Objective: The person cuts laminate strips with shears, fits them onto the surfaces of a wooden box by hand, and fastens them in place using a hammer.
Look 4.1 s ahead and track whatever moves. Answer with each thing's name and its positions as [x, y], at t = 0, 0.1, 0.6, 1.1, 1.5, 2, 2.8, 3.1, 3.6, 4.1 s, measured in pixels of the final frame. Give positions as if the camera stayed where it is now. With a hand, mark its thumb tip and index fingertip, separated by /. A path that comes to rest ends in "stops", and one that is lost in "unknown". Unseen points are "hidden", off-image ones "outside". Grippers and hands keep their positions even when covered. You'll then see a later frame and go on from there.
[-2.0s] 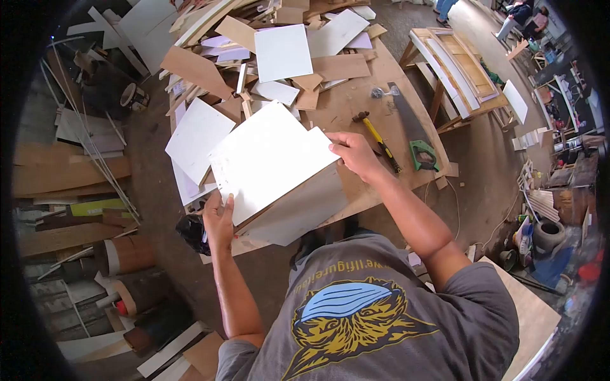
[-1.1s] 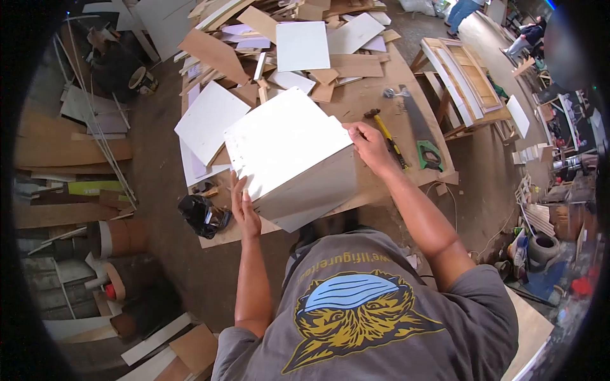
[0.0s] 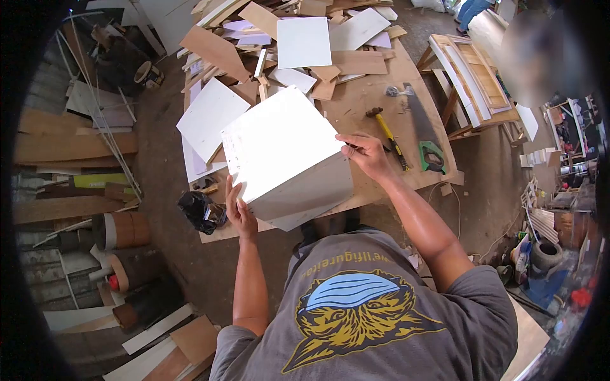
white laminate panel: [280, 141] [280, 141] [278, 142] [277, 142] [279, 141] [285, 138] [296, 131] [296, 129] [296, 127] [274, 134]
left hand: [240, 200]/[240, 184] [242, 204]/[240, 184] [237, 205]/[241, 185] [240, 202]/[240, 184] [241, 199]/[241, 184] [314, 170]/[297, 160] [333, 153]/[331, 139] [335, 153]/[332, 136] [334, 153]/[330, 137] [331, 156]/[326, 136]
right hand: [341, 151]/[337, 139] [341, 149]/[337, 139] [341, 150]/[337, 139] [343, 150]/[338, 138] [340, 150]/[337, 139] [340, 150]/[338, 138] [370, 157]/[371, 156] [364, 161]/[367, 159] [365, 158]/[367, 156] [329, 123]/[328, 118]

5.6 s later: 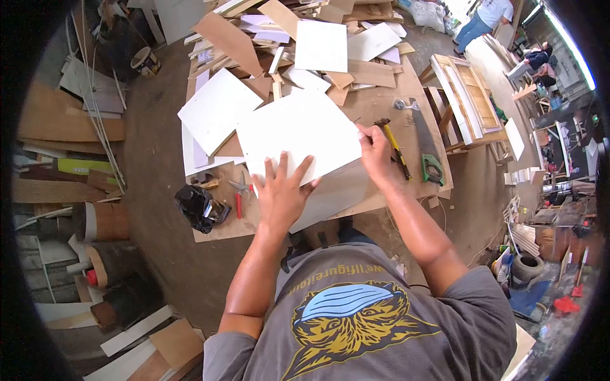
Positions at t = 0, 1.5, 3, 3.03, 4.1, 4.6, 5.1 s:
white laminate panel: [298, 136] [317, 136] [319, 132] [320, 130] [326, 124] [319, 128] [324, 127]
left hand: [317, 182]/[309, 158] [362, 163]/[370, 142] [368, 152]/[363, 145] [367, 152]/[362, 145] [360, 148]/[356, 148] [358, 150]/[355, 144] [366, 148]/[365, 144]
right hand: [360, 135]/[361, 131] [382, 135]/[379, 135] [374, 137]/[371, 125] [373, 138]/[370, 125] [376, 146]/[377, 137] [375, 138]/[376, 136] [376, 144]/[376, 140]

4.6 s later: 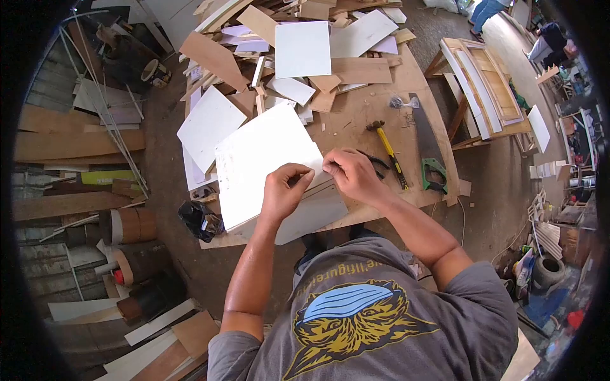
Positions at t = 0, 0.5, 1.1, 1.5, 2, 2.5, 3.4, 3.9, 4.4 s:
left hand: [311, 179]/[310, 172] [319, 177]/[320, 171] [322, 183]/[323, 173] [326, 181]/[325, 172] [328, 178]/[326, 171] [327, 177]/[325, 174] [323, 171]/[321, 170] [325, 176]/[321, 171] [326, 177]/[324, 172]
right hand: [327, 166]/[329, 164] [332, 171]/[331, 167] [331, 172]/[328, 170] [331, 172]/[326, 170] [329, 171]/[331, 170] [364, 147]/[368, 145] [378, 149]/[380, 144] [325, 168]/[328, 164] [358, 146]/[362, 145]

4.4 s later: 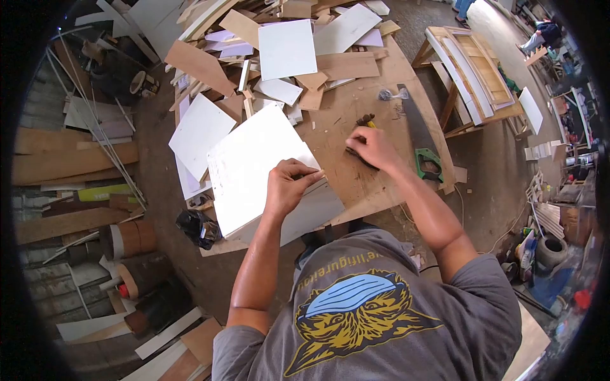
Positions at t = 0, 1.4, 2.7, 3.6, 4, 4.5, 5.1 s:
yellow-handled hammer: [373, 127] [375, 121] [356, 146] [355, 157] [350, 162] [346, 166] [344, 164]
left hand: [319, 176]/[316, 172] [319, 177]/[316, 173] [318, 179]/[314, 174] [315, 188]/[312, 171] stops
right hand: [348, 142]/[352, 140] [392, 141]/[393, 129] [392, 159]/[378, 140] [394, 168]/[378, 147] [392, 171]/[375, 150] stops

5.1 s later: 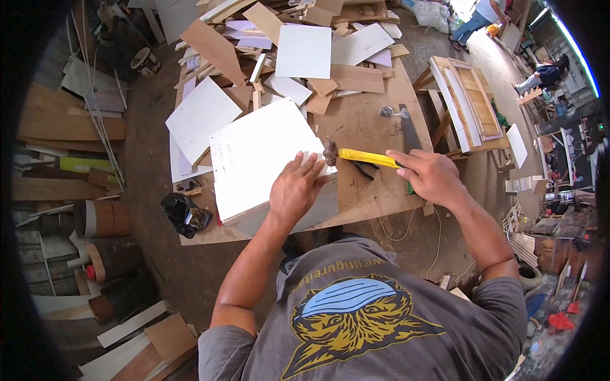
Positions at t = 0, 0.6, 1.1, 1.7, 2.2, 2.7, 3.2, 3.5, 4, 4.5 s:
yellow-handled hammer: [369, 157] [370, 142] [367, 145] [366, 129] [366, 132] [366, 137] [365, 140] [364, 138] [368, 139] [358, 152]
right hand: [403, 171]/[392, 149] [402, 161]/[390, 141] [402, 157]/[389, 140] [398, 152]/[387, 135] [400, 149]/[389, 128] [400, 156]/[387, 136] [400, 157]/[386, 140] [398, 156]/[385, 136] [383, 162]/[385, 150] [368, 167]/[373, 161]

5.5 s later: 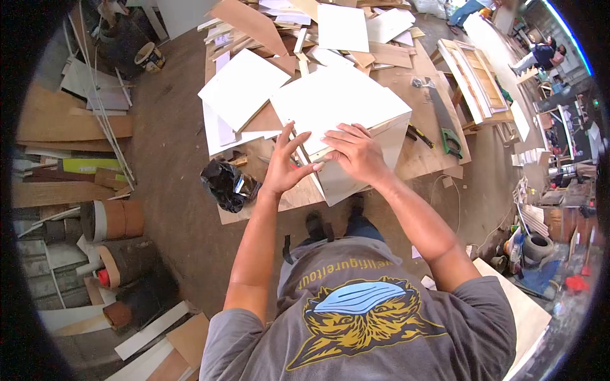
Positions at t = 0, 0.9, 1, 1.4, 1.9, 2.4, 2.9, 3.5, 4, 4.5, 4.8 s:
yellow-handled hammer: [417, 132] [417, 132] [417, 132] [417, 132] [417, 132] [417, 132] [417, 132] [398, 118] [424, 88] [323, 119] [320, 125]
left hand: [320, 170]/[308, 134] [320, 169]/[310, 143] [320, 167]/[311, 143] [331, 158]/[332, 145] [429, 148]/[424, 139] [411, 146]/[401, 147] [416, 144]/[412, 139] [415, 142]/[411, 139] [296, 135]/[294, 137] [302, 140]/[299, 142] [304, 141]/[301, 143]
right hand: [329, 155]/[325, 140] [330, 155]/[327, 146] [331, 155]/[328, 146] [345, 154]/[345, 139] [420, 138]/[421, 135] [403, 144]/[403, 142] [416, 139]/[417, 140] [408, 131]/[411, 126] [423, 113]/[430, 118] [333, 149]/[340, 133] [334, 154]/[342, 134]

